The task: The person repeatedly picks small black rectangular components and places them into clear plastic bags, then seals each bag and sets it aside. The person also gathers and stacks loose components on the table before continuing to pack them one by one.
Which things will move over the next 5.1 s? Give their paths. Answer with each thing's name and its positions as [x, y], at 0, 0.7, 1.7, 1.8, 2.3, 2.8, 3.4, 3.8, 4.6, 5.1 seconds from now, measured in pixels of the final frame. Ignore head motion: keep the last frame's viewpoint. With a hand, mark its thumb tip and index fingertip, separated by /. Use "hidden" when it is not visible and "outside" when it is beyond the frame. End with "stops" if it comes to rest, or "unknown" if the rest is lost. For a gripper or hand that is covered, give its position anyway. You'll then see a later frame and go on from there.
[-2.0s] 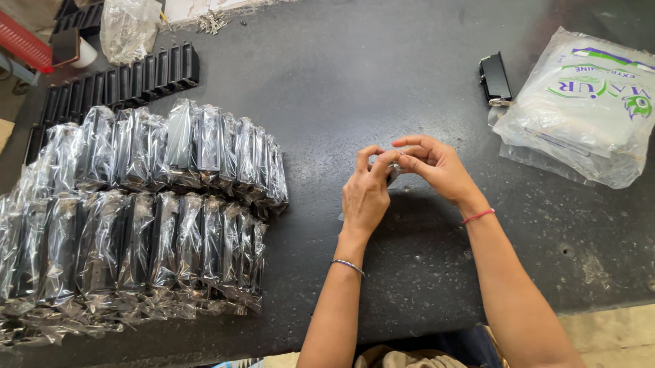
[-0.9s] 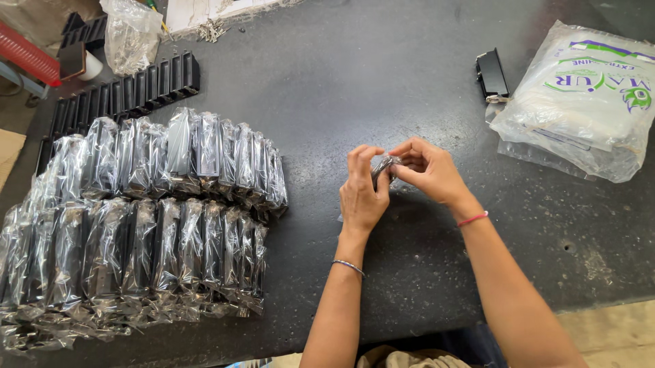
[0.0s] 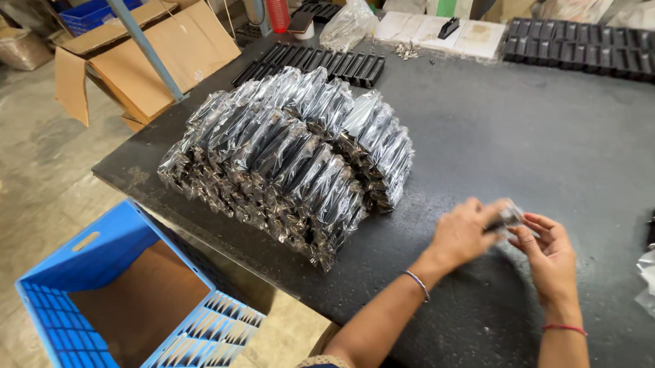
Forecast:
black component in clear wrap: [500, 220] [336, 88] hidden hidden hidden hidden hidden hidden hidden hidden
black rectangular component: [652, 229] [652, 229] [652, 229] [652, 229] [652, 229] [652, 229] [652, 229] [652, 229] [507, 245] [502, 274]
left hand: [503, 233]/[506, 197] [359, 90]/[343, 76] [416, 123]/[409, 88] [430, 153]/[423, 118] [408, 175]/[410, 137] [393, 146]/[383, 106] [485, 227]/[475, 204] [470, 213]/[466, 198] [490, 223]/[485, 206] [515, 258]/[513, 238]
right hand: [522, 229]/[526, 218] [503, 230]/[501, 224] [493, 234]/[494, 227] [494, 235]/[494, 228] [495, 237]/[494, 230] [493, 237]/[493, 232] [504, 237]/[505, 230] [562, 228]/[569, 220] [494, 269]/[527, 251] [653, 342]/outside

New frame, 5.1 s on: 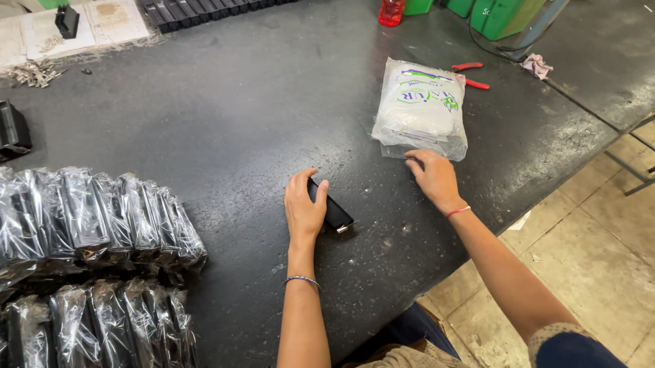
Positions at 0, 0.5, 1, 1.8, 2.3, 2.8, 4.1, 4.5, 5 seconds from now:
clear plastic bag: [407, 151] [361, 140] [286, 157] [279, 246] [271, 226] [299, 251] [332, 183] [315, 176] [322, 199]
left hand: [325, 184]/[313, 172] [350, 190]/[316, 154] [258, 185]/[252, 182] [262, 216]/[252, 204] [235, 186]/[234, 190] [255, 201]/[254, 199] [297, 144]/[307, 149] [274, 144]/[282, 136] [304, 151]/[304, 132]
right hand: [410, 162]/[409, 154] [384, 156]/[376, 151] [331, 135]/[329, 139] [277, 210]/[273, 206] [272, 195]/[271, 193] [290, 196]/[290, 194] [313, 161]/[312, 158] [311, 163]/[309, 157] [309, 168]/[305, 157]

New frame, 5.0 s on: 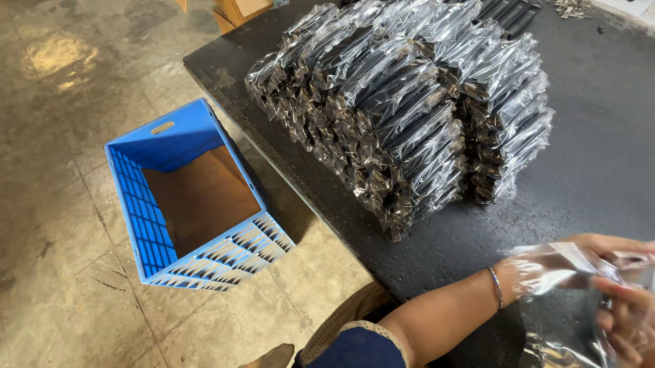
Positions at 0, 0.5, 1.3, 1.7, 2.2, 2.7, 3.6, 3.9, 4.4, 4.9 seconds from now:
black rectangular component: [624, 323] [624, 323] [624, 323] [624, 323] [610, 318] [599, 313] [608, 314] [625, 314] [614, 296] [602, 261]
clear plastic bag: [568, 302] [582, 300] [611, 296] [581, 239] [557, 224] [542, 216] [565, 232] [571, 227] [573, 231] [582, 249]
left hand: [644, 264]/outside outside [592, 256]/[580, 252] [522, 201]/[513, 202] [591, 278]/[602, 245] [545, 240]/[565, 230] [584, 265]/[595, 259] [604, 278]/[617, 271] [612, 280]/[628, 274] [635, 306]/[654, 301]
right hand: [607, 275]/[620, 266] [611, 267]/[634, 256] [591, 291]/[622, 255] [609, 280]/outside [550, 288]/[639, 246] [564, 309]/[610, 285] [599, 308]/[590, 318] [620, 307]/[602, 296] [613, 297]/[596, 276] [602, 291]/[590, 278]

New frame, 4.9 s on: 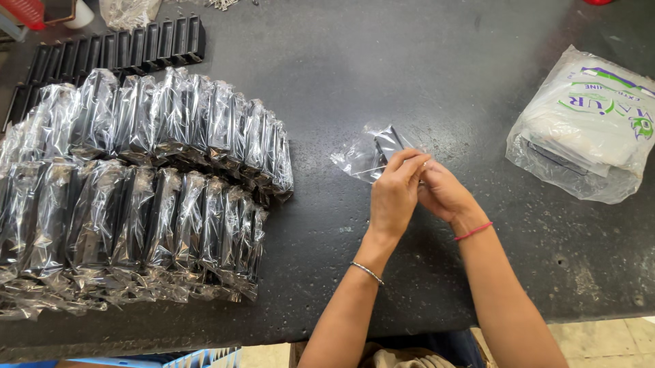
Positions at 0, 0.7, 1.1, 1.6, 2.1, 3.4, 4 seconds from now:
black rectangular component: [392, 151] [391, 182] [394, 188] [405, 202] [407, 212] [393, 181] [400, 176]
clear plastic bag: [377, 155] [391, 183] [394, 188] [422, 190] [409, 209] [388, 175] [394, 168]
left hand: [423, 166]/[426, 154] [454, 191]/[470, 182] [465, 195]/[480, 182] [415, 197]/[409, 184] [411, 172]/[370, 149] [364, 138]/[357, 147] [395, 161]/[386, 156]
right hand: [413, 164]/[403, 161] [402, 184]/[393, 168] [401, 182]/[399, 176] [448, 149]/[439, 152] [455, 142]/[447, 143] [414, 162]/[404, 155] [417, 158]/[409, 149]

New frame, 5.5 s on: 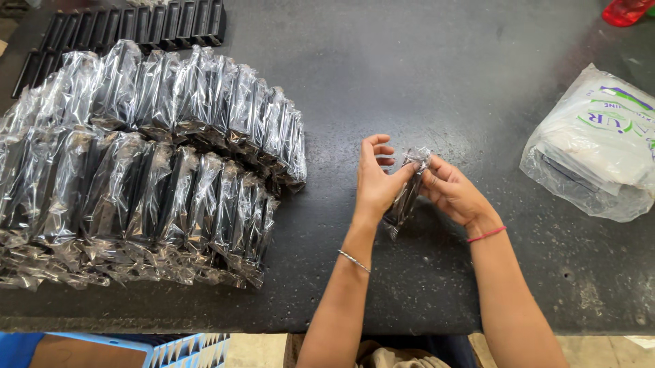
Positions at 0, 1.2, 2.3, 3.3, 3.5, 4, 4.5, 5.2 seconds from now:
black rectangular component: [407, 191] [417, 171] [414, 174] [413, 173] [411, 172] [421, 162] [278, 211] [274, 215]
clear plastic bag: [407, 189] [422, 168] [416, 172] [414, 171] [413, 170] [421, 161] [278, 210] [274, 215]
left hand: [414, 166]/[390, 141] [413, 173]/[415, 152] [404, 173]/[421, 158] [405, 170]/[415, 155] [404, 169]/[414, 155] [420, 164]/[415, 142] [296, 198]/[298, 178] [297, 220]/[295, 185]
right hand: [424, 171]/[413, 163] [434, 162]/[424, 146] [425, 169]/[418, 155] [422, 155]/[419, 154] [425, 155]/[417, 156] [437, 155]/[432, 145] [416, 169]/[411, 151] [385, 163]/[382, 149]

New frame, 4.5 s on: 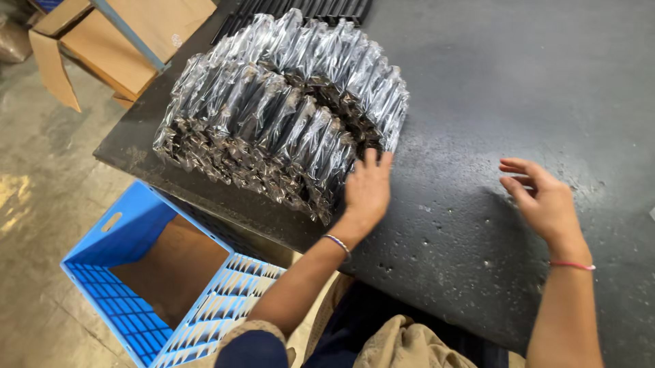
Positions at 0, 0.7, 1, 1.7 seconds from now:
left hand: [375, 174]/[382, 157] [369, 194]/[378, 162] [406, 166]/[396, 155] [252, 219]/[254, 215]
right hand: [505, 180]/[506, 162] [473, 170]/[476, 155] [485, 138]/[497, 124] [516, 140]/[525, 132]

